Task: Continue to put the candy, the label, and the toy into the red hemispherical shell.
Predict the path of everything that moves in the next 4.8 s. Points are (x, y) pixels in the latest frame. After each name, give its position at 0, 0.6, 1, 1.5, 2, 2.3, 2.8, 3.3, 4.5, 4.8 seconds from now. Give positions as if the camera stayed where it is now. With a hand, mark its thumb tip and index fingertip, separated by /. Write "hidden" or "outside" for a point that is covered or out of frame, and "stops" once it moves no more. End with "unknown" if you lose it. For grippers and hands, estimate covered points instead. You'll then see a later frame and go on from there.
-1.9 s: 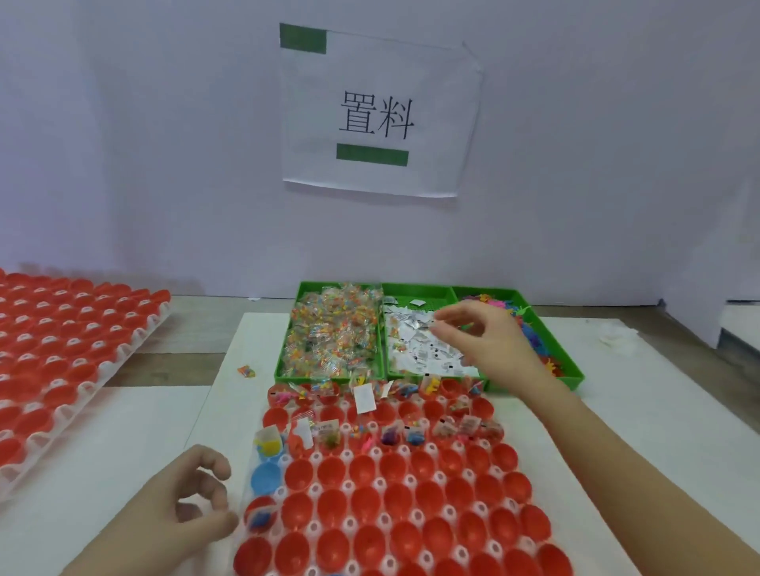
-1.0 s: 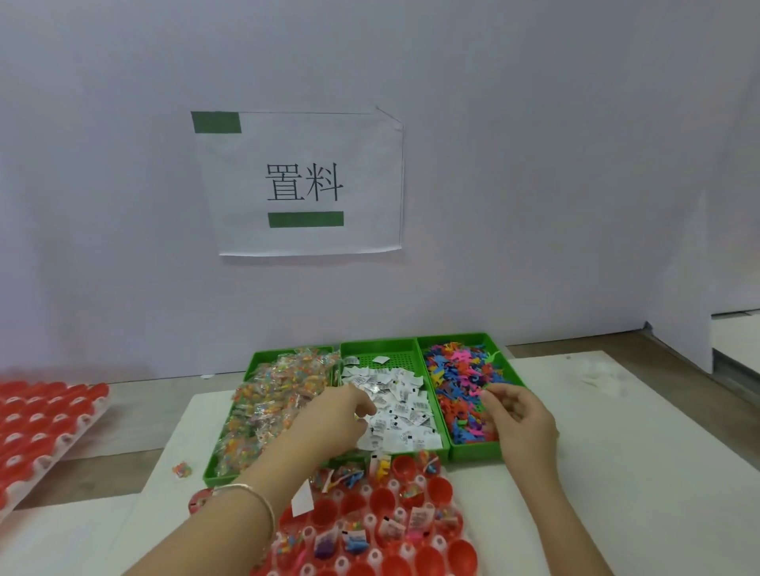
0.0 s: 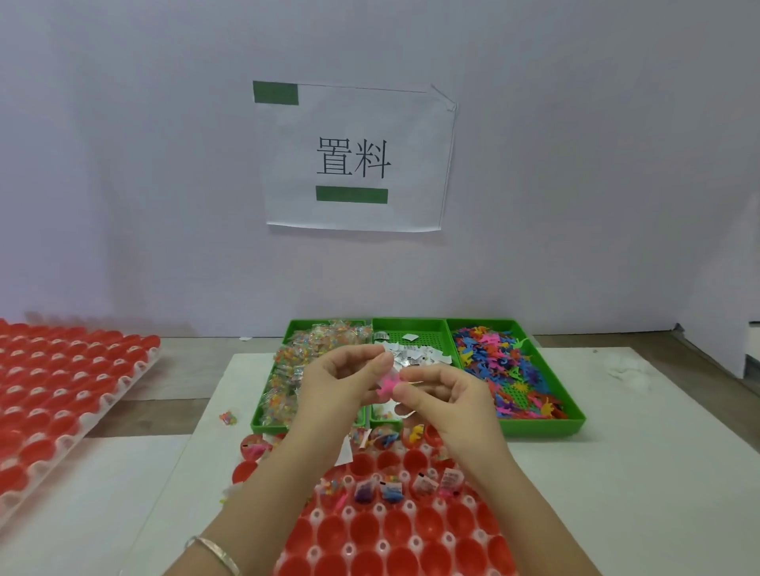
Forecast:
pink plastic toy: (387, 385) (376, 402) (442, 382) (441, 376) (373, 391) (320, 409) (269, 451) (245, 569) (253, 571) outside
white paper label: (391, 375) (371, 416) (438, 377) (439, 385) (372, 398) (323, 419) (272, 471) hidden hidden hidden
clear candy packet: hidden hidden hidden (317, 377) (296, 347) (321, 396) (263, 464) hidden hidden hidden
left hand: (392, 357)/(387, 352) (369, 401)/(369, 388) (322, 389)/(323, 377) (316, 376)/(319, 369) (306, 350)/(294, 337) (317, 401)/(316, 382) (247, 465)/(255, 439) outside/(175, 514) outside/(198, 526) outside/(196, 525)
right hand: (393, 390)/(397, 373) (373, 408)/(370, 400) (449, 389)/(443, 381) (449, 383)/(442, 374) (376, 398)/(375, 390) (320, 416)/(326, 409) (260, 461)/(262, 451) (240, 567)/(235, 560) outside/(234, 575) outside/(239, 544)

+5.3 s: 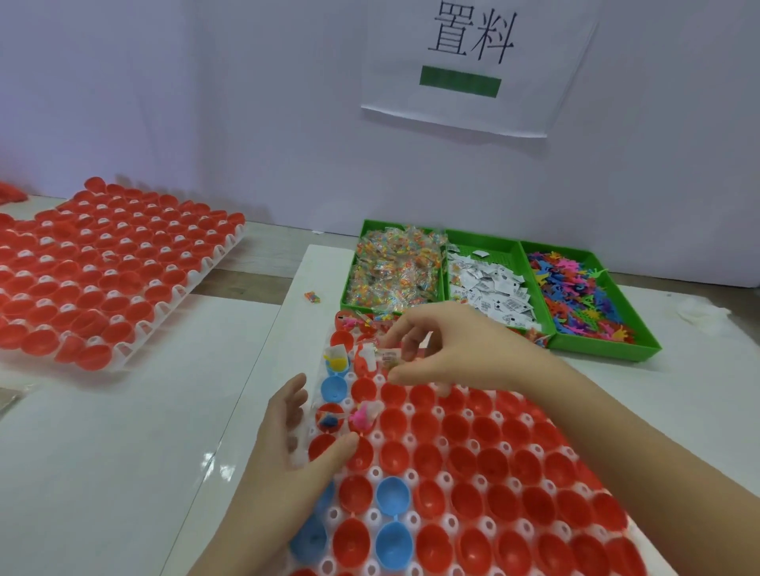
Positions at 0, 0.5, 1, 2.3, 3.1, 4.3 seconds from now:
red-orange plastic toy: hidden hidden (605, 295) (548, 263) (546, 264) (570, 257)
white printed label: hidden hidden hidden (546, 255) (543, 258) (574, 252)
left hand: (360, 436)/(311, 367) (329, 383)/(303, 325) (483, 268)/(484, 230) (536, 256)/(538, 255) (541, 268)/(536, 246) (412, 269)/(401, 271)
right hand: (385, 377)/(380, 351) (554, 320)/(562, 311) (605, 298)/(599, 294) (560, 267)/(557, 262) (552, 271)/(550, 267) (573, 269)/(569, 263)

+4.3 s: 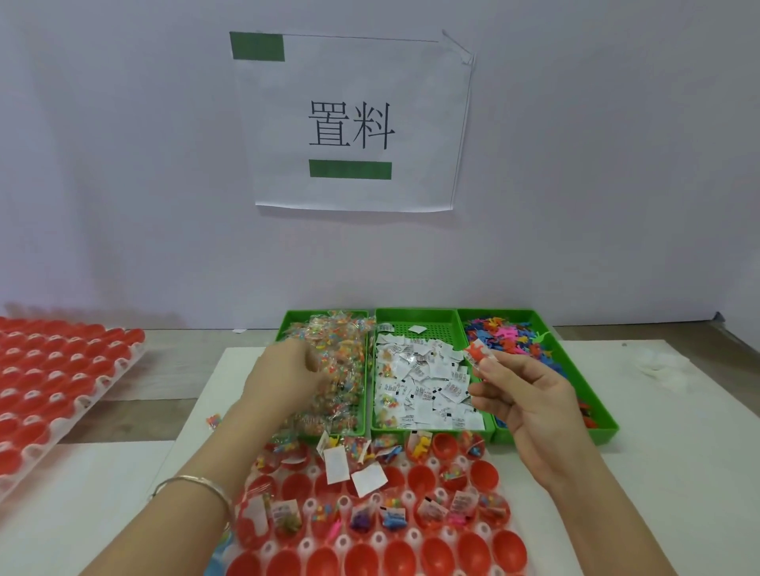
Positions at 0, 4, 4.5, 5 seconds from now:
right hand: (483, 368)/(478, 360) (496, 407)/(503, 393) (522, 370)/(513, 366) (529, 371)/(526, 367)

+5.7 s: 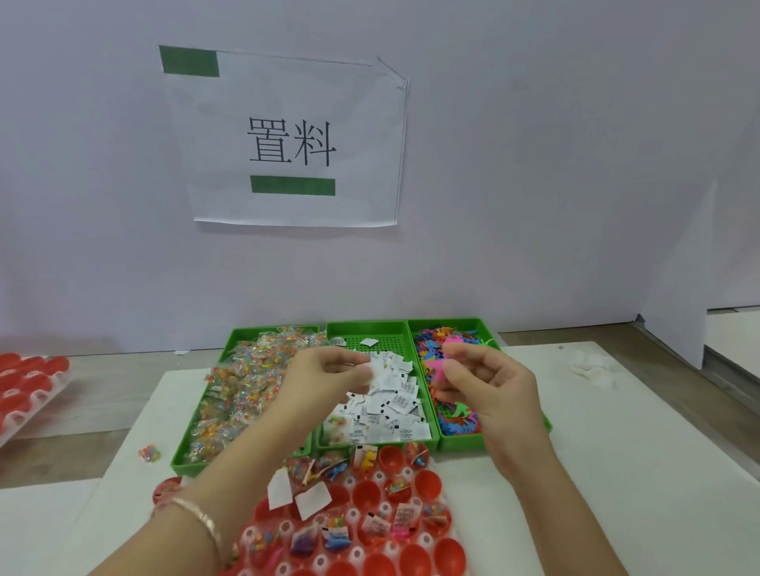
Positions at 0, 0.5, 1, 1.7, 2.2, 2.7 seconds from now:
second pink plastic toy: (438, 369) (296, 493) (241, 540) (487, 383) (451, 387) (320, 473)
white paper label: (367, 367) (306, 464) (273, 481) (488, 365) (456, 366) (348, 427)
clear candy packet: hidden hidden hidden hidden (239, 373) (220, 394)
left hand: (369, 367)/(368, 361) (298, 461)/(315, 431) (270, 513)/(280, 478) (283, 387)/(263, 401) (249, 374)/(238, 386) (222, 397)/(227, 403)
right hand: (441, 364)/(440, 353) (317, 447)/(307, 447) (249, 525)/(278, 456) (505, 392)/(493, 374) (473, 390)/(461, 376) (347, 456)/(351, 424)

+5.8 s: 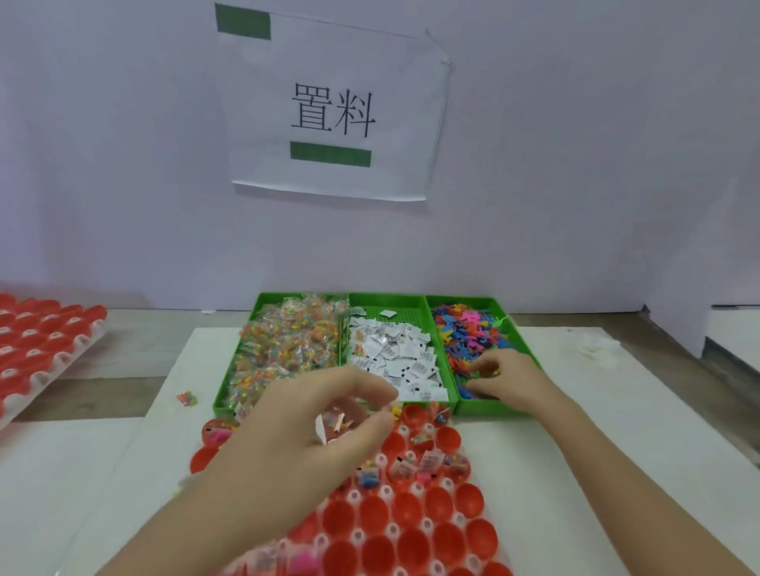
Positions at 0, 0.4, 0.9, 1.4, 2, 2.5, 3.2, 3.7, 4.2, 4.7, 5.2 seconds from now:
green plastic toy: hidden hidden (491, 351) (431, 356) (361, 417) (354, 432) (414, 364) (363, 407) (330, 422) (312, 457) (345, 547)
white printed label: hidden hidden hidden (400, 347) (344, 411) (339, 427) (404, 359) (352, 404) hidden hidden hidden
clear candy packet: hidden hidden hidden hidden hidden hidden (309, 356) (321, 366) (310, 429) (296, 461) hidden
left hand: (399, 418)/(408, 403) (393, 361)/(403, 356) (415, 364)/(410, 363) (415, 360)/(396, 352) (358, 431)/(348, 422) (352, 447)/(357, 428) (319, 373)/(292, 370) (321, 361)/(320, 362) (300, 428)/(318, 410) (302, 480)/(304, 453) outside
right hand: (466, 384)/(467, 372) (469, 385)/(478, 372) (495, 350)/(492, 350) (434, 352)/(423, 339) (368, 427)/(370, 400) (353, 437)/(356, 390) (406, 375)/(413, 361) (362, 427)/(364, 403) (324, 448)/(336, 409) (310, 481)/(315, 451) (330, 558)/(319, 543)

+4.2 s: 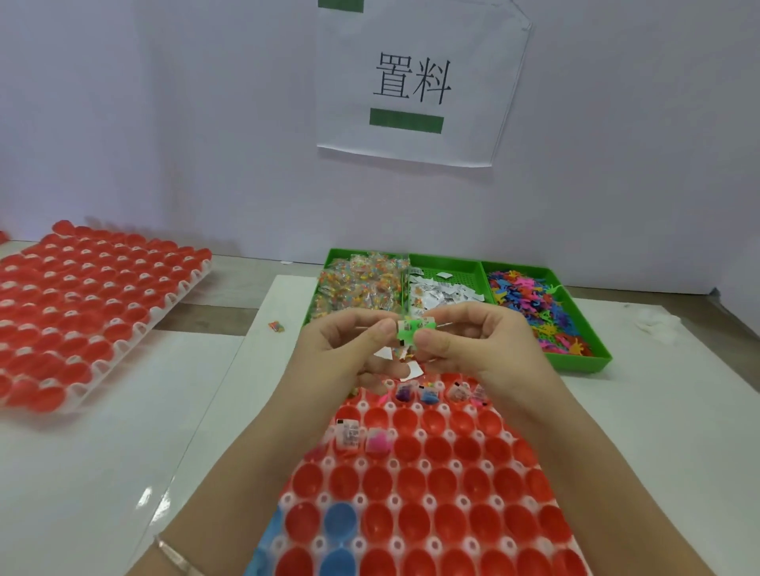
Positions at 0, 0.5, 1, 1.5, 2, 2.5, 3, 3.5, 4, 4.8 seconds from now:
green plastic toy: (413, 329) (399, 353) (410, 441) (406, 445) (406, 448) (407, 449) (407, 449) hidden hidden hidden
clear candy packet: (400, 329) (390, 350) hidden hidden hidden hidden hidden hidden hidden hidden
small pink plastic toy: hidden hidden hidden hidden hidden hidden hidden hidden (542, 288) (501, 294)
left hand: (396, 324)/(405, 319) (394, 364)/(397, 343) outside/(432, 547) outside/(428, 558) outside/(419, 567) unknown
right hand: (414, 340)/(419, 320) (402, 363)/(402, 349) (400, 444)/(391, 433) (399, 450)/(388, 433) (401, 442)/(396, 438) (482, 321)/(485, 310) (529, 341)/(526, 339) (532, 312)/(531, 320) (535, 288)/(539, 281) (506, 289)/(502, 290)

